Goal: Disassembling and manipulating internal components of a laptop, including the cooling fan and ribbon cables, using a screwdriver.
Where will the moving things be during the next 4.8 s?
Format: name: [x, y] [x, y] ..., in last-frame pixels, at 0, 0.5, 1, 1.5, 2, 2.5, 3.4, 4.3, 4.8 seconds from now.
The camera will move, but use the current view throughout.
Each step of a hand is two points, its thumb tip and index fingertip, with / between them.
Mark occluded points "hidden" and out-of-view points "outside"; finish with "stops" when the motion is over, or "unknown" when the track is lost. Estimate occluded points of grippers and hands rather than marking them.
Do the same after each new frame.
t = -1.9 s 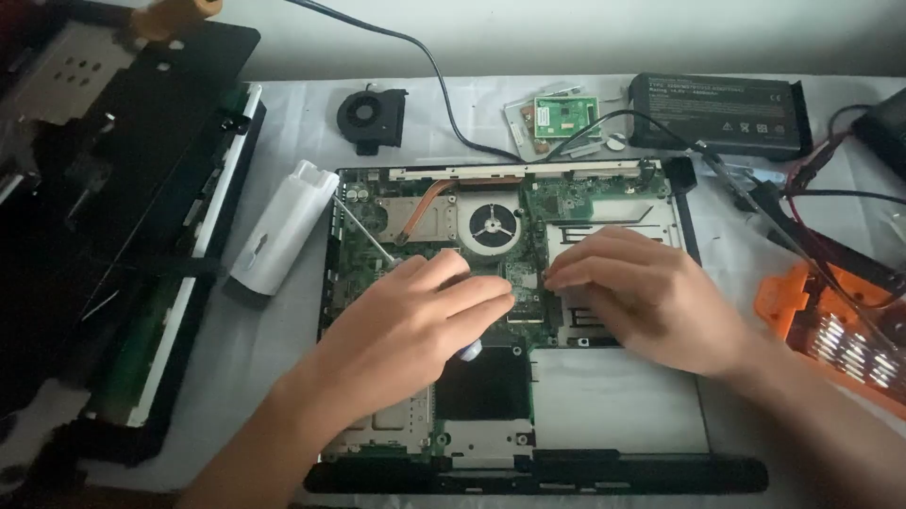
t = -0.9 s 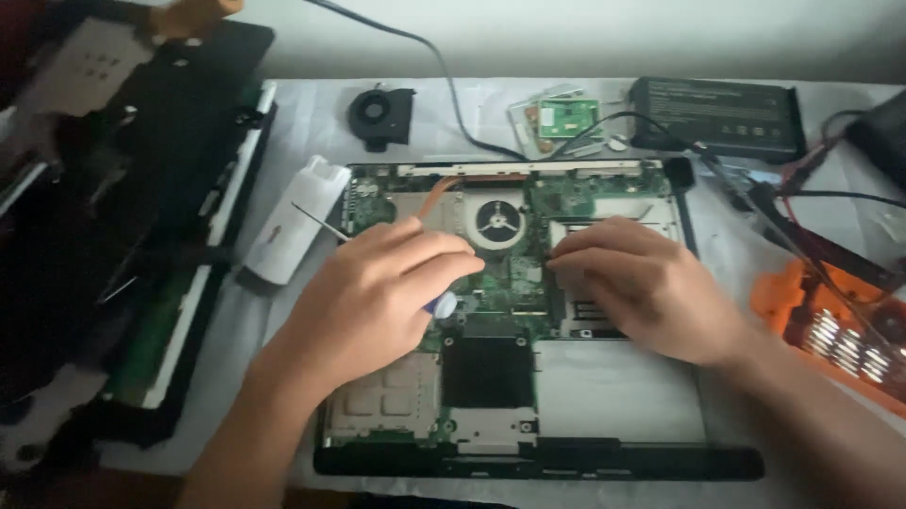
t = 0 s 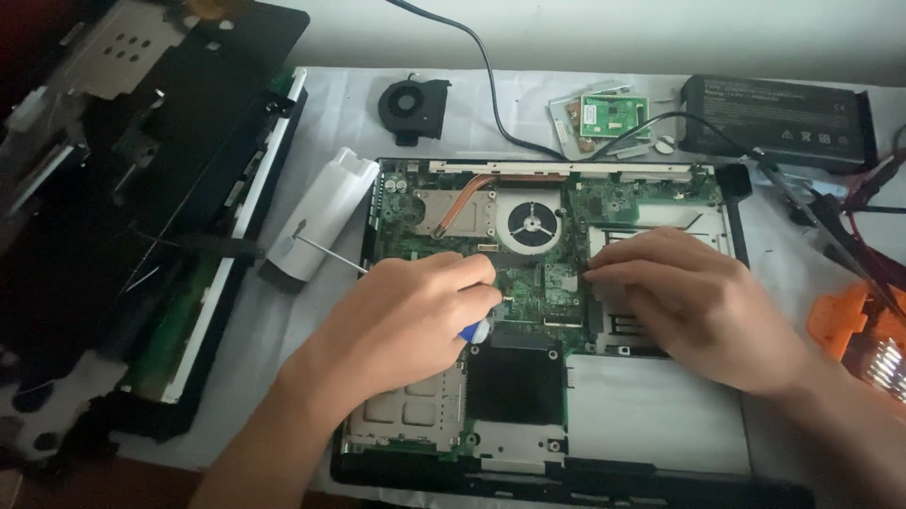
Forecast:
blue-handled screwdriver: [396, 288] [390, 284] [393, 283] [395, 283] [347, 263] [347, 260] [391, 276] [372, 267] [346, 261]
left hand: [444, 305]/[469, 316] [437, 297]/[459, 318] [440, 294]/[457, 322] [453, 290]/[458, 325] [454, 255]/[447, 259] [447, 239]/[449, 246] [478, 276]/[488, 273] [474, 252]/[477, 260] [460, 235]/[459, 238]
right hand: [618, 289]/[590, 282] [622, 289]/[589, 283] [618, 294]/[591, 283] [623, 287]/[593, 283] [616, 293]/[593, 283] [618, 295]/[589, 284] outside [850, 339]/[847, 299] [842, 336]/[854, 290]

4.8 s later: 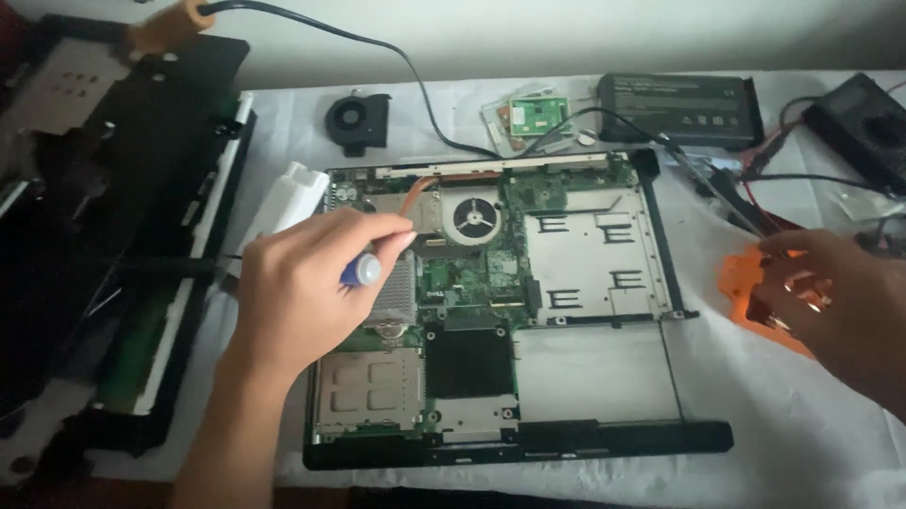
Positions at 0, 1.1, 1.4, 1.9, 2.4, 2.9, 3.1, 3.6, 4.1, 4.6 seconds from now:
blue-handled screwdriver: [302, 263] [232, 324] [485, 346] [625, 236] [690, 183] [689, 188] [686, 195] [674, 196] [686, 195] [688, 186]
small green circuit board with metal plate: [531, 122] [531, 122] [531, 122] [531, 122] [548, 120] [548, 102] [546, 55] [537, 105] [518, 116] [518, 116]
left hand: [405, 232]/[404, 234] [396, 352]/[390, 287] [560, 480]/[515, 385] [447, 257]/[445, 229] [540, 136]/[545, 106] [531, 122]/[543, 92] [524, 60]/[536, 47] [508, 120]/[515, 112] [360, 152]/[341, 89] [343, 142]/[332, 107]
right hand: [758, 293]/[763, 252] [740, 293]/[727, 278] [551, 382]/[509, 325] [589, 256]/[580, 245] [664, 157]/[640, 171] [663, 165]/[636, 180] [659, 173]/[632, 183] [657, 169]/[633, 186] [675, 173]/[648, 180] [673, 169]/[644, 174]

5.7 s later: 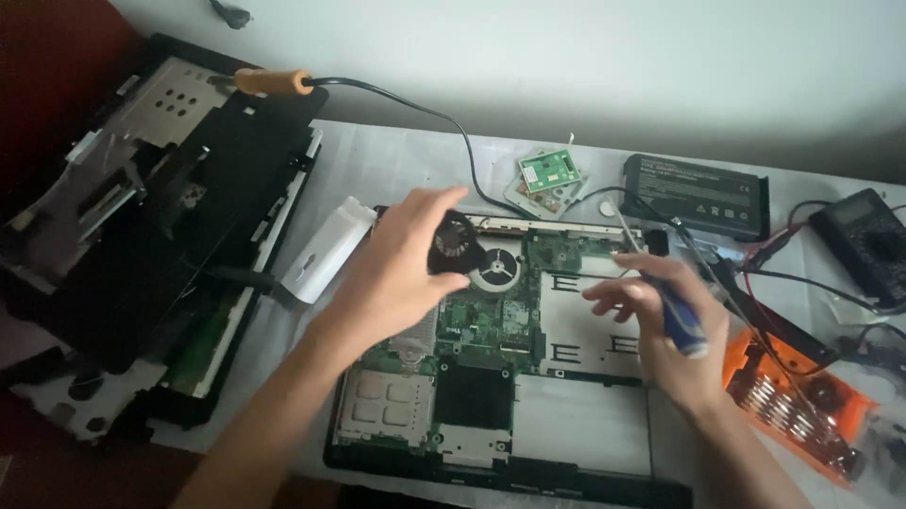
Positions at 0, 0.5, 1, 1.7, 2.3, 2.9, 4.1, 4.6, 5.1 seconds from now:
blue-handled screwdriver: [655, 287] [576, 251] [568, 216] [603, 207] [581, 227] [598, 245] [590, 233] [587, 230] [595, 227]
black cooling fan: [454, 245] [518, 266] [509, 262] [522, 236] [515, 252] [534, 262] [501, 266] [502, 260] [503, 257]
left hand: [458, 277]/[462, 190] [519, 254]/[492, 237] [458, 241]/[466, 240] [488, 261]/[483, 225] [493, 264]/[515, 234] [512, 286]/[534, 226] [512, 294]/[511, 258] [516, 275]/[520, 242] [516, 280]/[518, 240]
right hand: [634, 286]/[616, 260] [512, 297]/[547, 257] [513, 268]/[546, 228] [561, 215]/[593, 200] [540, 248]/[561, 226] [554, 255]/[556, 244] [561, 270]/[558, 244] [551, 261]/[561, 246] [564, 255]/[573, 244]

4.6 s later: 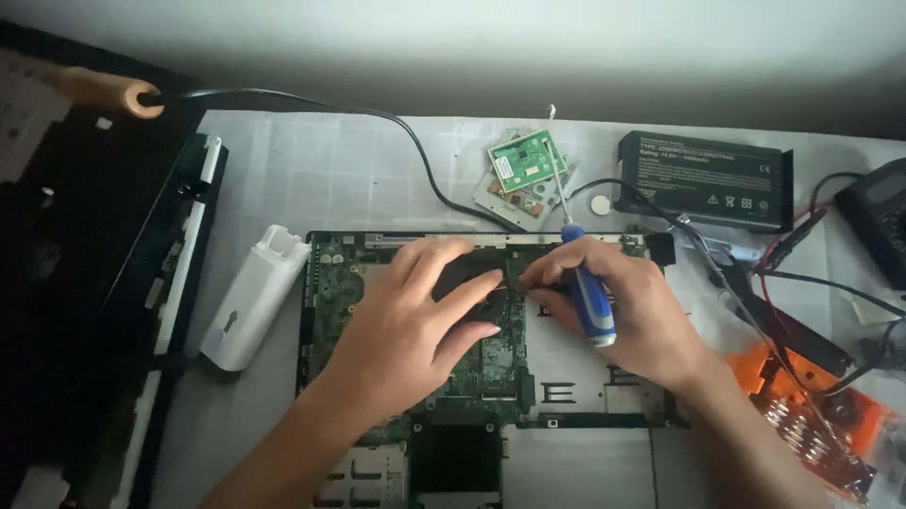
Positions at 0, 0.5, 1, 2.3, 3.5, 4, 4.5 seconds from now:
blue-handled screwdriver: [579, 259] [589, 253] [577, 261] [566, 279] [568, 272] [563, 280] [557, 271]
left hand: [492, 321]/[494, 277] [493, 324]/[492, 276] [483, 327]/[482, 298] [482, 328]/[484, 281] [494, 297]/[507, 284] [488, 301]/[505, 285] [494, 298]/[504, 300]
right hand: [535, 298]/[547, 282] [550, 287]/[561, 278] [532, 292]/[534, 284] [527, 310]/[539, 299] [533, 313]/[540, 286] [535, 314]/[536, 295] [546, 314]/[533, 300]

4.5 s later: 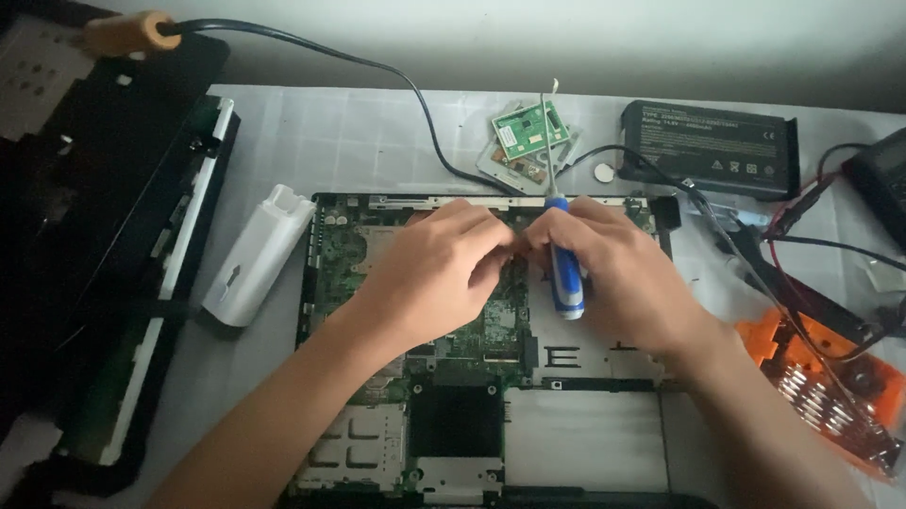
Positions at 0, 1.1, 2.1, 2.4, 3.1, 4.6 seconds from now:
left hand: [495, 252]/[505, 254] [505, 250]/[505, 258] [507, 251]/[509, 262] [512, 249]/[513, 255] [506, 251]/[513, 261] [476, 247]/[493, 270]
right hand: [547, 272]/[534, 252] [544, 275]/[540, 252] [546, 272]/[544, 252] [547, 271]/[544, 254] [548, 282]/[538, 253] [562, 267]/[556, 259]

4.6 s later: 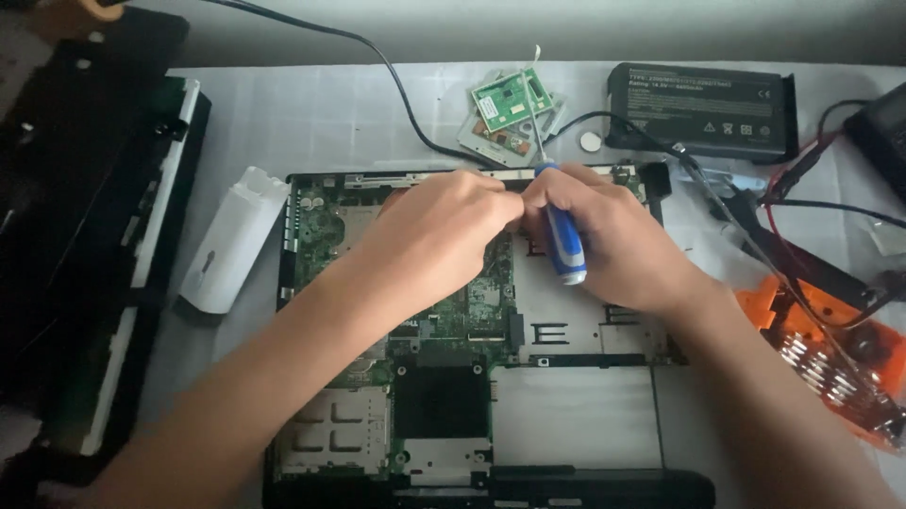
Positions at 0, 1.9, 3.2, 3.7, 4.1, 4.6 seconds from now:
blue-handled screwdriver: [551, 197] outside [820, 295] [851, 299] [810, 328] [817, 304]
left hand: [458, 222]/[476, 246] outside [463, 247]/[463, 234] [467, 257]/[467, 241] [471, 262]/[471, 246] [475, 263]/[476, 243]
right hand: [547, 239]/[538, 230] [878, 271]/outside [833, 372]/[807, 338] [802, 334]/[818, 337] [849, 388]/[805, 371] [818, 376]/[789, 334]

